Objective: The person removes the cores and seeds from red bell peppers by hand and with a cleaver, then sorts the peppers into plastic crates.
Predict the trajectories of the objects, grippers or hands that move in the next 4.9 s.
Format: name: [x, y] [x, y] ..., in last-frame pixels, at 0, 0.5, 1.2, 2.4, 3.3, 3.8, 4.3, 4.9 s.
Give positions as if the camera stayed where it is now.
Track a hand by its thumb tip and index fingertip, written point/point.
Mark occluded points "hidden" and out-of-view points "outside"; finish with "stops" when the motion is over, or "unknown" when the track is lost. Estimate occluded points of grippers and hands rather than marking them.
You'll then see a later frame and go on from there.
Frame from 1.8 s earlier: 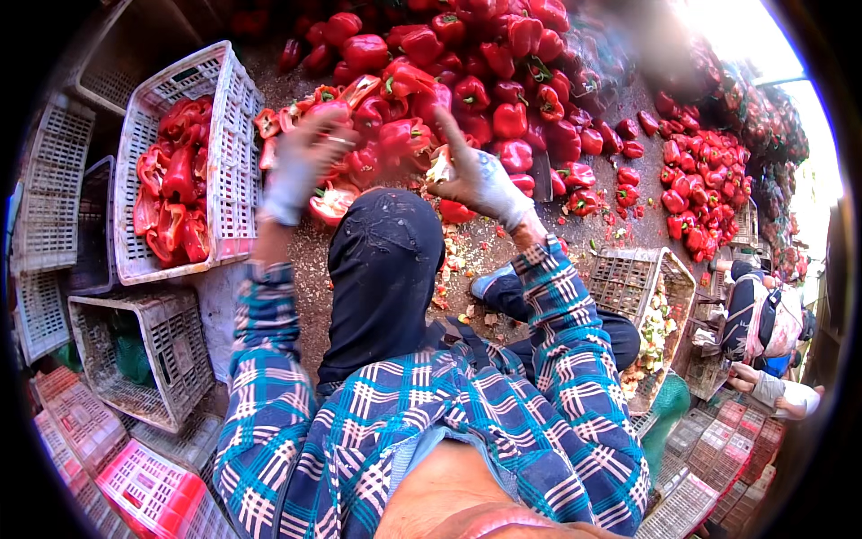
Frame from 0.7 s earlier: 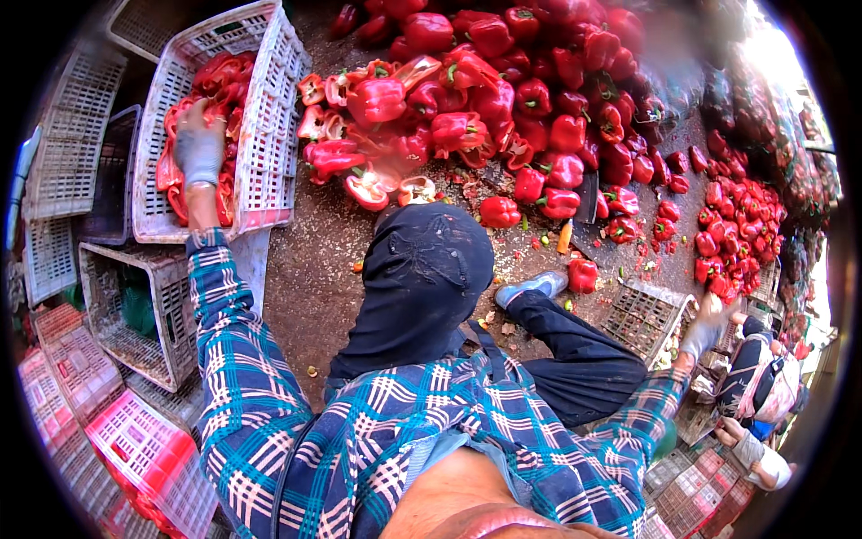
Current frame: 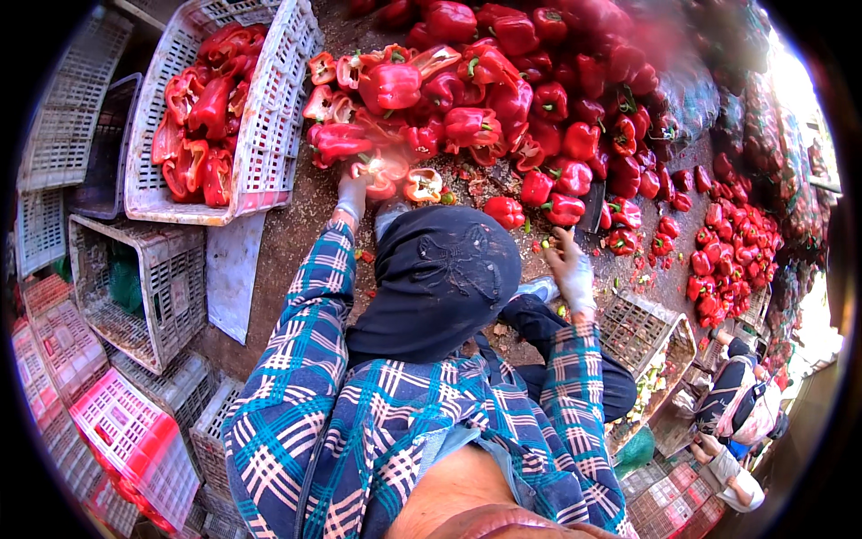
split red bell pepper: [381, 177] [480, 127] [500, 166] [474, 201] [465, 200] [463, 207] [343, 45] [208, 23]
pale pepper core: hidden hidden [501, 155] [512, 153] [489, 166] [492, 170] [637, 206] [692, 360]
left hand: [374, 177]/[363, 161] [456, 139]/[457, 101] [486, 160]/[504, 133] [490, 166]/[489, 162] [487, 179]/[485, 169] [478, 179]/[480, 172] [301, 36]/[305, 25] [388, 96]/[396, 52]
right hand: [546, 250]/[558, 231] [483, 141]/[497, 115] [507, 147]/[512, 145] [535, 145]/[519, 136] [505, 157]/[517, 135] [487, 176]/[502, 156] [643, 210]/[647, 196] [695, 351]/[705, 355]

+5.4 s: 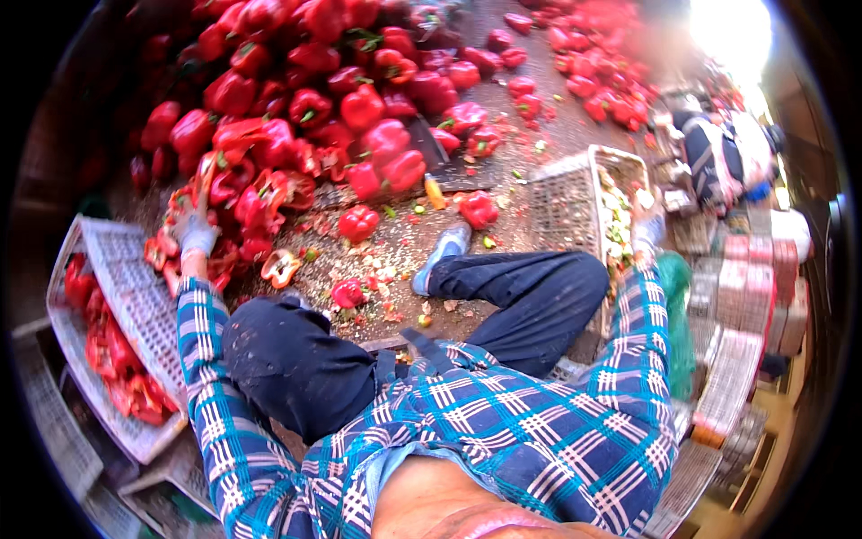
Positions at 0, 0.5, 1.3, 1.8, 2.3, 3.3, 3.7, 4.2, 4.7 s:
large split red bell pepper: [186, 209] [158, 224] [184, 258] [201, 250] [227, 224] [253, 211] [249, 214] [240, 226] [93, 382]
pale pepper core: hidden hidden hidden hidden hidden [284, 196] [275, 192] [313, 172] [567, 136]
left hand: [213, 233]/[202, 190] [179, 237]/[156, 217] [189, 263]/[172, 242] [221, 251]/[200, 236] [253, 247]/[243, 230] [269, 226]/[257, 205] [261, 226]/[255, 210] [236, 233]/[225, 218] [132, 329]/[93, 335]
right hand: [637, 197]/[657, 187] [486, 165]/[488, 146] [315, 264]/[315, 248] [308, 296]/[307, 281] [260, 203]/[240, 221] [271, 211]/[283, 182] [269, 201]/[283, 185] [308, 162]/[309, 162] [568, 133]/[579, 126]

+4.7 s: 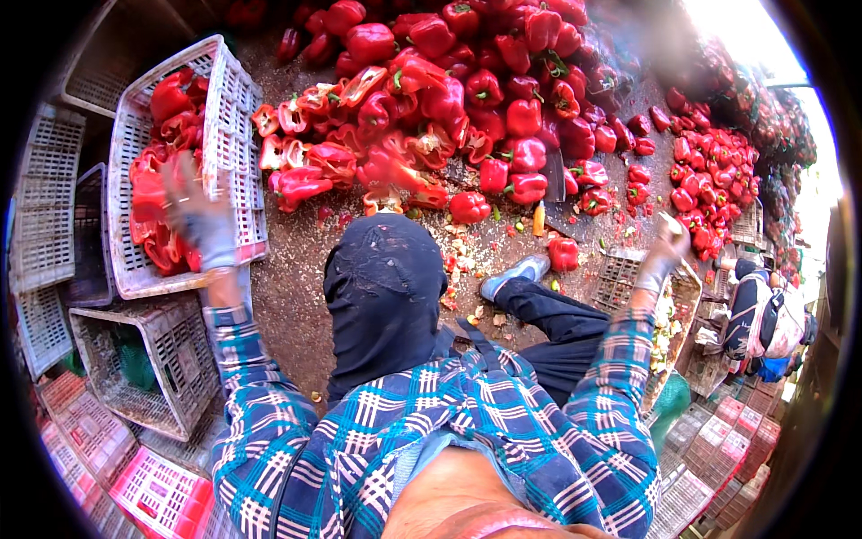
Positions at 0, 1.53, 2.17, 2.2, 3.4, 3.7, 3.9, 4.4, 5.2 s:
red bell pepper piece: [393, 172] [387, 207] [394, 160] [395, 159] [149, 206] stops
red bell pepper half: [428, 194] hidden hidden hidden [430, 185] [433, 181] [431, 177] [411, 170] [407, 167]
left hand: [228, 169]/[183, 150] [394, 186]/[383, 161] [384, 165]/[395, 157] [384, 165]/[395, 155] [169, 209]/[144, 195] [246, 201]/[220, 181] [339, 196]/[330, 173] [413, 171]/[422, 160] [392, 164]/[402, 159]
right hand: [668, 221]/[678, 220] [409, 193]/[405, 184] [396, 182]/[396, 165] [396, 181]/[396, 165] [443, 182]/[448, 183] [412, 192]/[434, 195] [417, 185]/[426, 194] [401, 199]/[400, 196] [388, 192]/[400, 190]

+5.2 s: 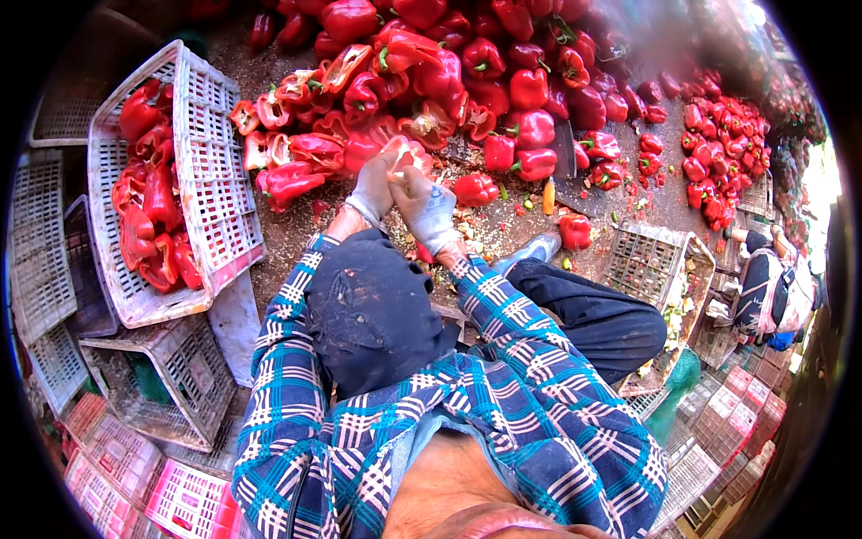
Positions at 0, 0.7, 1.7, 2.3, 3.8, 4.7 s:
orange-red pepper half: [382, 193] [382, 193] [384, 192] [417, 174] [388, 156] [394, 162]
left hand: [392, 150]/[403, 143] [385, 133]/[395, 123] [375, 216]/[366, 191] [398, 195]/[390, 148] [389, 162]/[385, 148] [388, 173]/[397, 150]
right hand: [389, 183]/[402, 179] [411, 152]/[414, 147] [612, 228]/[622, 211] [427, 171]/[420, 161] [405, 149]/[409, 152] [411, 166]/[419, 153]

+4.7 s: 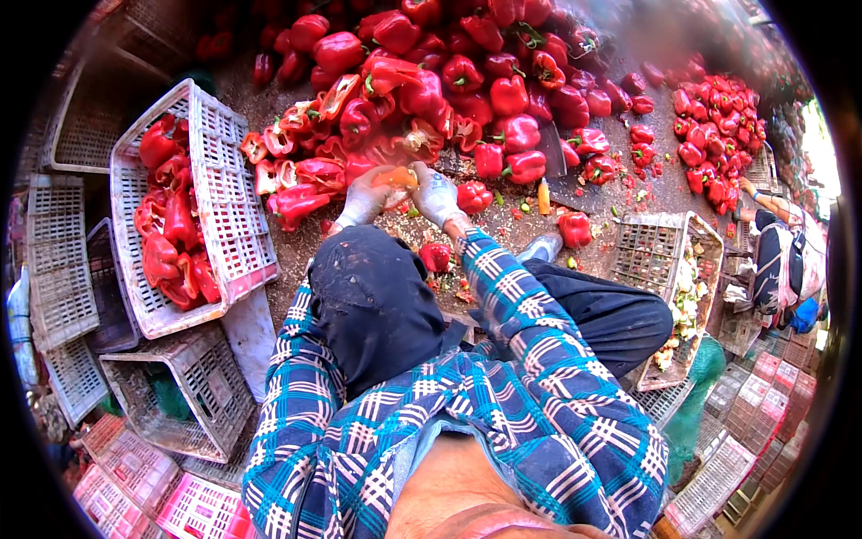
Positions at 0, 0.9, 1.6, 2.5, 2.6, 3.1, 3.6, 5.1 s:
orange-red pepper half: [393, 179] [194, 247] [213, 245] [213, 245] [213, 245] [213, 245] [213, 245] hidden
pepper core with orange flesh: hidden [399, 135] [207, 222] [631, 145] [682, 193] hidden hidden hidden
long split red pepper: [298, 203] [298, 203] [298, 203] [298, 203] [298, 203] [298, 203] [298, 203] [337, 241]
left hand: [387, 189]/[394, 168] [206, 247]/[190, 237] [216, 223]/[223, 199] [201, 234]/[168, 239] [246, 216]/[223, 208] [322, 183]/[327, 156] [326, 164]/[324, 160] [329, 251]/[319, 239]
right hand: [408, 182]/[415, 169] [415, 130]/[406, 117] [232, 224]/[202, 216] [622, 147]/[639, 126] [675, 193]/[691, 181] [617, 238]/[624, 224] [490, 229]/[491, 209] [416, 238]/[413, 229]

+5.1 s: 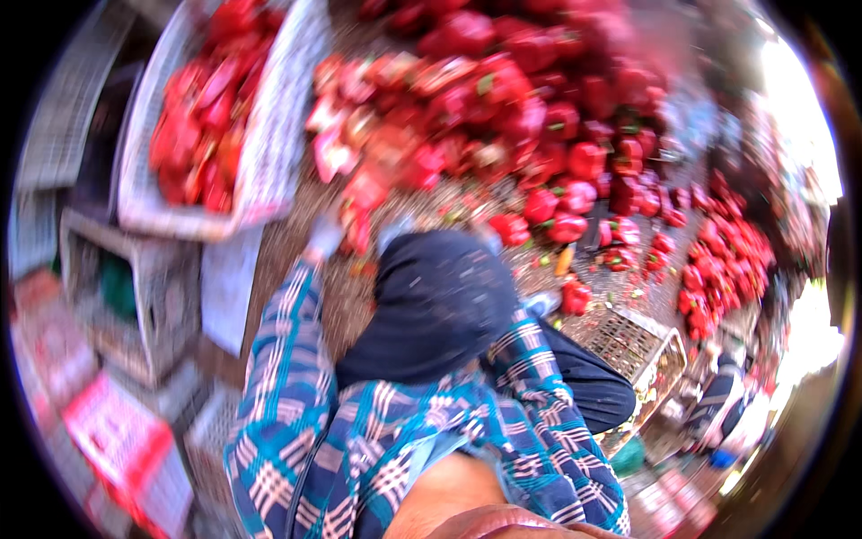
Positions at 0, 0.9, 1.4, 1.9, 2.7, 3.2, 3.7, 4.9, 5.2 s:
long split red pepper: [361, 205] [479, 172] [484, 163] [496, 158] [437, 137] [231, 104] stops
pale pepper core: hidden [493, 151] [506, 151] [522, 160] [548, 174] [672, 383] hidden hidden hidden
opened red bell pepper: hidden hidden hidden hidden hidden [415, 146] [391, 166] [269, 58] [233, 65]
left hand: [352, 213]/[345, 195] [485, 152]/[492, 141] [491, 165]/[501, 137] [496, 177]/[500, 141] [431, 142]/[443, 99] [367, 133]/[371, 105] [387, 142]/[385, 141] [237, 69]/[237, 78] [329, 149]/[307, 127]
right hand: [452, 244]/[452, 232] [492, 169]/[506, 145] [496, 163]/[515, 146] [494, 173]/[508, 155] [558, 172]/[550, 164] [678, 377]/[677, 386] [606, 281]/[613, 269] [549, 178]/[547, 168] [539, 220]/[535, 215]

